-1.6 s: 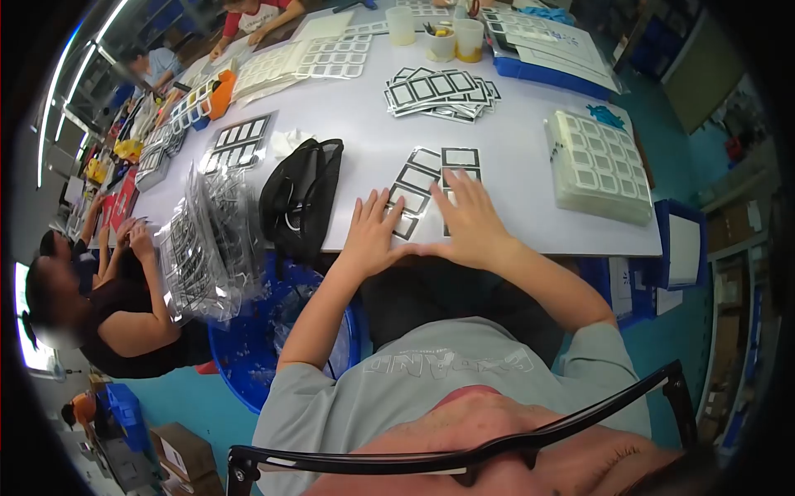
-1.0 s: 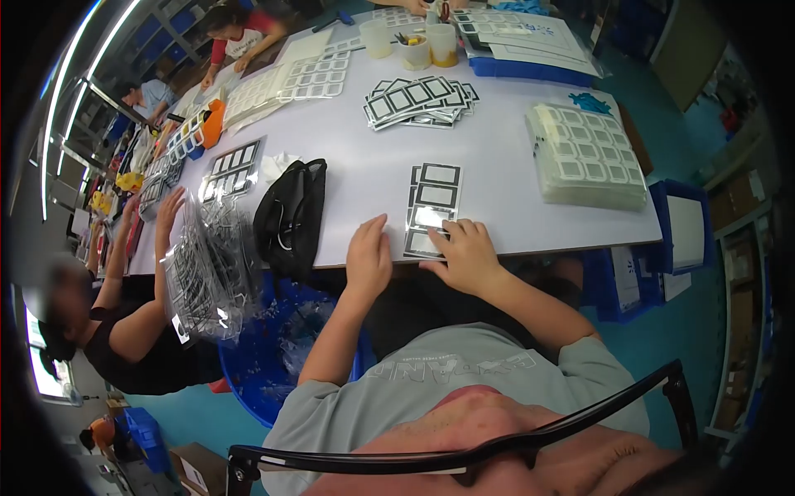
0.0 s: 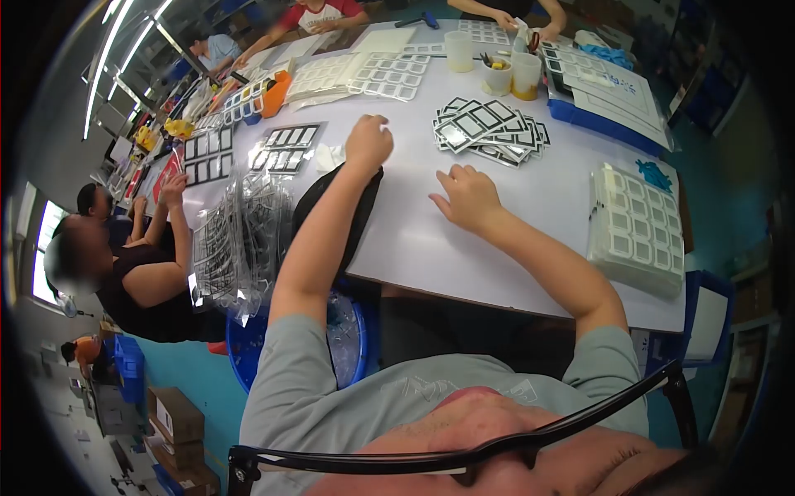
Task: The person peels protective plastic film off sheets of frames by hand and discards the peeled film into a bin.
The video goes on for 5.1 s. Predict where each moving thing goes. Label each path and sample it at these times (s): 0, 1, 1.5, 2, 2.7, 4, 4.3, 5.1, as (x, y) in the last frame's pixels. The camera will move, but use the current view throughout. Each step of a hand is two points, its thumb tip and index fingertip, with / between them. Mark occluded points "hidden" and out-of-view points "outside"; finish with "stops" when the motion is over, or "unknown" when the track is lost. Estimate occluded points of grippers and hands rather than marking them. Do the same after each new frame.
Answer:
black four-frame strip: hidden hidden (463, 200) (462, 243) (464, 231) (476, 235) stops
black four-frame strip: hidden hidden (493, 224) (507, 241) (509, 237) (518, 244) (518, 246) (514, 250)
clear plastic film: hidden hidden (478, 212) (486, 243) (485, 233) (505, 242) (508, 244) (510, 248)
left hand: (385, 129)/(385, 121) (322, 73)/(320, 72) (558, 172)/(540, 192) (489, 223)/(494, 191) (470, 230)/(464, 194) (461, 257)/(470, 188) (461, 257)/(469, 203) (490, 266)/(479, 195)
right hand: (435, 198)/(439, 179) (523, 243)/(525, 243) (574, 245)/(575, 240) (453, 320)/(477, 274) (456, 272)/(441, 261) (551, 255)/(540, 241) (552, 258)/(542, 242) (541, 270)/(540, 258)

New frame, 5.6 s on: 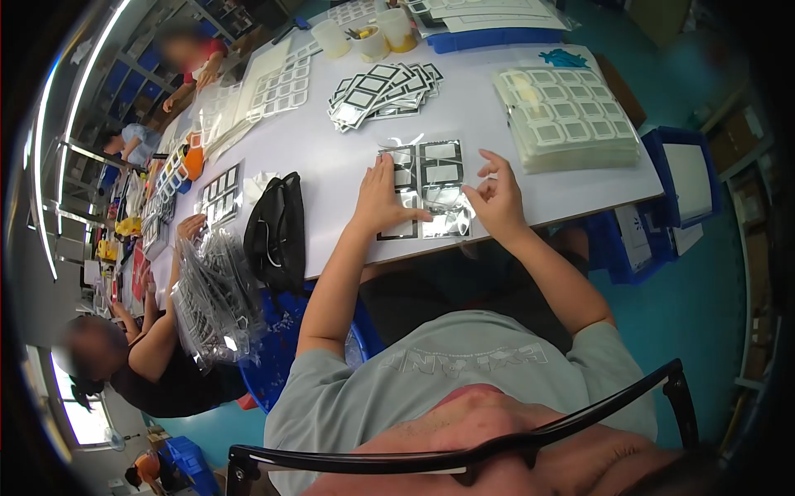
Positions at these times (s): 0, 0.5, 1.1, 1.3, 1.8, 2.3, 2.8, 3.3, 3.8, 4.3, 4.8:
black four-frame strip: (397, 191) (394, 193) (389, 197) (387, 198) (385, 200) (382, 203) (385, 205) (382, 205) (377, 204) (386, 196) (395, 195)
black four-frame strip: (443, 186) (438, 190) (433, 198) (432, 201) (429, 205) (427, 210) (427, 212) (428, 210) (424, 208) (431, 213) (438, 209)
clear plastic film: (439, 188) (442, 188) (453, 189) (453, 189) (454, 192) (456, 192) (456, 194) (451, 193) (460, 188) stops
left hand: (428, 222)/(384, 156) (423, 224)/(381, 156) (413, 233)/(382, 161) (412, 235)/(383, 162) (407, 241)/(384, 162) (401, 244)/(383, 164) (402, 245)/(382, 166) (405, 244)/(379, 167) (404, 244)/(374, 167) (403, 242)/(408, 163) (423, 216)/(420, 163)
right hand: (466, 189)/(479, 150) (480, 180)/(496, 140) (500, 177)/(495, 143) (502, 180)/(496, 146) (504, 182)/(504, 149) (508, 183)/(504, 152) (512, 189)/(506, 153) (512, 183)/(503, 172) (518, 196)/(516, 185) stops

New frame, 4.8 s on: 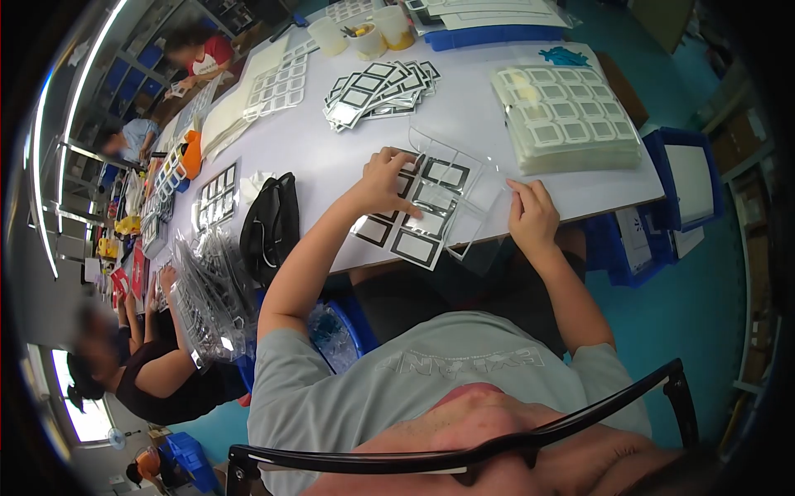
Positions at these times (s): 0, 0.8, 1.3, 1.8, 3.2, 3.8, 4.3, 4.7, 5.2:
black four-frame strip: (432, 211) (431, 212) (427, 210) (428, 188) (409, 199) (406, 202) (372, 87) stops
clear plastic film: (461, 191) (478, 187) (512, 184) hidden hidden hidden hidden hidden hidden
left hand: (417, 217)/(415, 163) (414, 220)/(423, 170) (411, 219)/(424, 173) (409, 202)/(405, 154) (401, 268)/(382, 241) (371, 257)/(359, 245) (354, 248)/(342, 235) (276, 142)/(274, 136) (239, 188)/(232, 192)
right hand: (516, 193)/(509, 182) (549, 177)/(544, 161) (584, 173)/(583, 150) unknown

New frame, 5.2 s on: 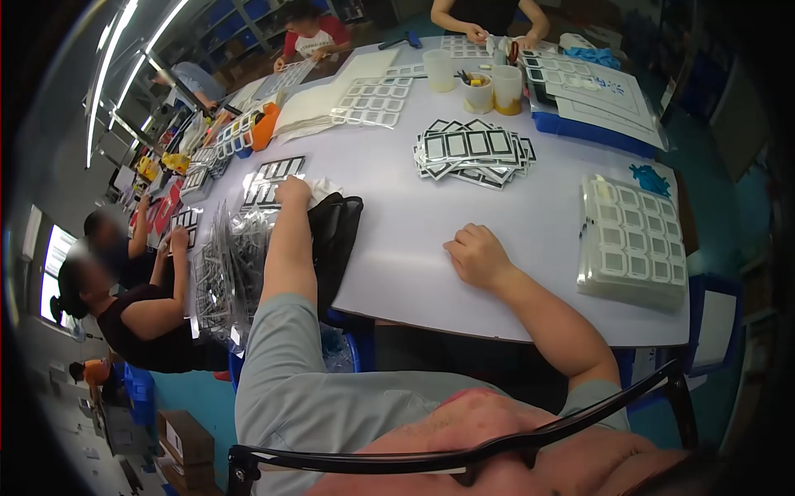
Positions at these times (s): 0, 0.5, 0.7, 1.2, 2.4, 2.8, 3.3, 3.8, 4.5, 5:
black four-frame strip: (280, 169) (283, 165) (284, 165) (284, 164) (264, 171) (319, 146) (448, 242) (457, 277) (449, 265) (457, 262)
black four-frame strip: (270, 193) (272, 189) (272, 190) (266, 188) (254, 193) (314, 172) (492, 255) (503, 274) (495, 271) (502, 265)
clear plastic film: (273, 181) (276, 177) (277, 177) (275, 177) (258, 182) (318, 156) (469, 249) (481, 277) (472, 267) (477, 268)
left hand: (301, 186)/(292, 184) (304, 179)/(292, 175) (304, 178)/(292, 176) (302, 194)/(295, 191) (283, 153)/(278, 147) (322, 100)/(337, 94) (520, 174)/(523, 200) (454, 244)/(457, 209) (448, 246)/(452, 221) (445, 281)/(452, 211)
right hand: (456, 253)/(452, 252) (456, 259)/(454, 260) (456, 259)/(455, 261) (453, 259)/(453, 261) (454, 263)/(456, 265) (454, 257)/(449, 255) (565, 227)/(565, 217) (429, 352)/(448, 316) (465, 274)/(450, 264) (498, 276)/(500, 273)

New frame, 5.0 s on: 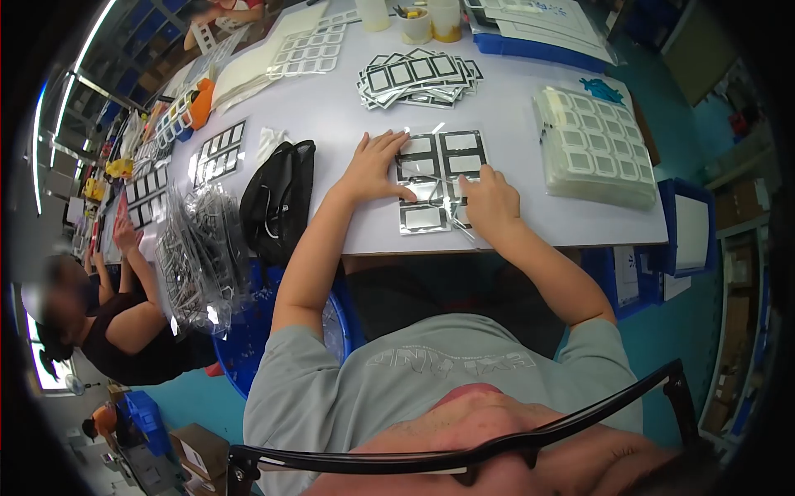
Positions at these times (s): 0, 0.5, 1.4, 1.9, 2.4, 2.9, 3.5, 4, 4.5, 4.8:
black four-frame strip: (421, 181) (421, 184) (374, 178) stops
black four-frame strip: (467, 177) (470, 182) (466, 205) (446, 208) (451, 219) (452, 219) (449, 221) (449, 213) stops
clear plastic film: (443, 182) (455, 184) (468, 199) (477, 196) (474, 202) (483, 197) (482, 199) (483, 191) (488, 185) (490, 189)
left hand: (413, 203)/(407, 133) (416, 205)/(408, 128) (438, 204)/(437, 145) (424, 225)/(438, 182) (423, 228)/(449, 174) (422, 231)/(444, 195) (423, 234)/(450, 185) (424, 225)/(437, 199) (434, 207)/(437, 179) (438, 207)/(451, 164)
right hand: (466, 188)/(467, 186) (503, 177)/(506, 178) (514, 206)/(507, 193) (535, 207)/(531, 198) (528, 205)/(520, 193) (537, 207)/(531, 194) (542, 211)/(537, 195) (546, 210)/(541, 193) stops

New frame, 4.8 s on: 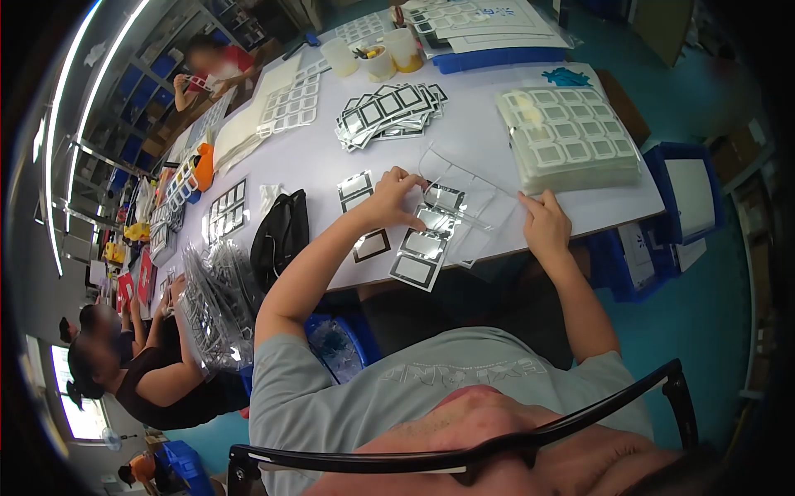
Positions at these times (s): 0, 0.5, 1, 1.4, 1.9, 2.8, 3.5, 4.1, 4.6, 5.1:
black four-frame strip: (364, 215) (364, 215) (364, 215) (364, 215) (364, 215) (415, 217) (376, 91) (386, 110) stops
black four-frame strip: (429, 236) (428, 235) (423, 238) (422, 233) (386, 226) (428, 234) (358, 100) hidden hidden hidden
clear plastic film: (467, 203) (475, 208) (507, 198) (611, 93) (202, 327) hidden hidden hidden hidden hidden
left hand: (421, 230)/(426, 188) (419, 232)/(423, 193) (415, 231)/(422, 194) (414, 226)/(423, 202) (378, 262)/(363, 223) (396, 268)/(415, 246) (357, 240)/(358, 240) (371, 240)/(365, 234) (272, 158)/(271, 152) (249, 200)/(237, 199)
right hand: (529, 208)/(520, 197) (541, 215)/(532, 199) (579, 182)/(580, 163) (663, 49)/(652, 38) (213, 328)/(214, 325) (442, 277)/(447, 213) (400, 93)/(373, 87) (402, 212)/(399, 184) (408, 205)/(405, 185) (407, 196)/(405, 185)

